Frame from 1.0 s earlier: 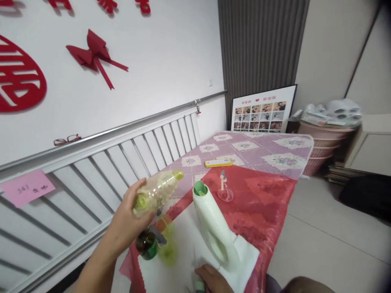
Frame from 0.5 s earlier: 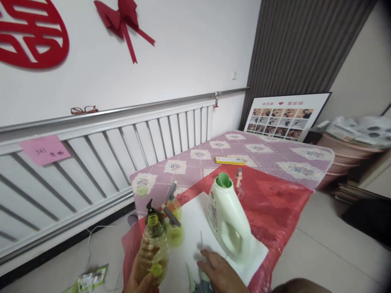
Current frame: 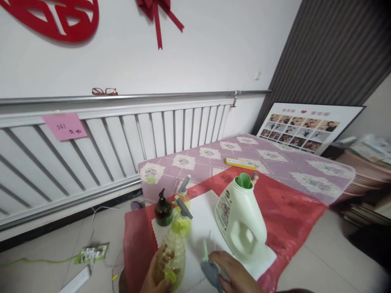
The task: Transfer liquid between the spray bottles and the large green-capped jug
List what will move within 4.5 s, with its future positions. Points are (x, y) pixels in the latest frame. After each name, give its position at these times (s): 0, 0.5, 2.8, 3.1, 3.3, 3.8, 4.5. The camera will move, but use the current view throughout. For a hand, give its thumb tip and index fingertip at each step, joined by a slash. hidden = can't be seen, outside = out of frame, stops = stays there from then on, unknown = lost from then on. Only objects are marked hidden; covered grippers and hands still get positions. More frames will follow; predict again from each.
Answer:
ribbed yellow-green bottle: (172, 256) (184, 260) (200, 264) stops
gray and green spray head: (211, 271) (262, 212) (225, 242) (220, 239) (218, 237) (218, 240) (223, 242)
left hand: (164, 280)/(167, 247) (179, 284)/(175, 244) (203, 283)/(184, 252) (204, 286)/(185, 250) (200, 288)/(182, 248) (202, 284)/(183, 249) (205, 280)/(184, 249)
right hand: (217, 270)/(209, 255) (251, 226)/(249, 215) (215, 250)/(213, 239) (208, 254)/(210, 233) (215, 248)/(207, 239) (214, 248)/(209, 238) (209, 252)/(211, 238)

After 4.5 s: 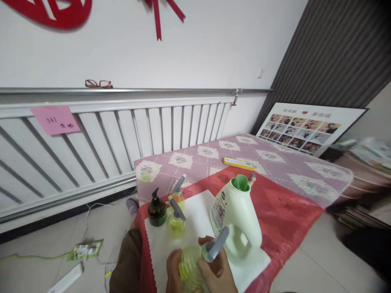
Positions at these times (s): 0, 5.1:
ribbed yellow-green bottle: (191, 268) (208, 225)
gray and green spray head: (216, 246) (209, 201)
gray and pink spray head: (252, 179) (214, 232)
left hand: (196, 283)/(176, 250) (202, 268)/(204, 257)
right hand: (200, 256)/(204, 241) (220, 246)/(212, 241)

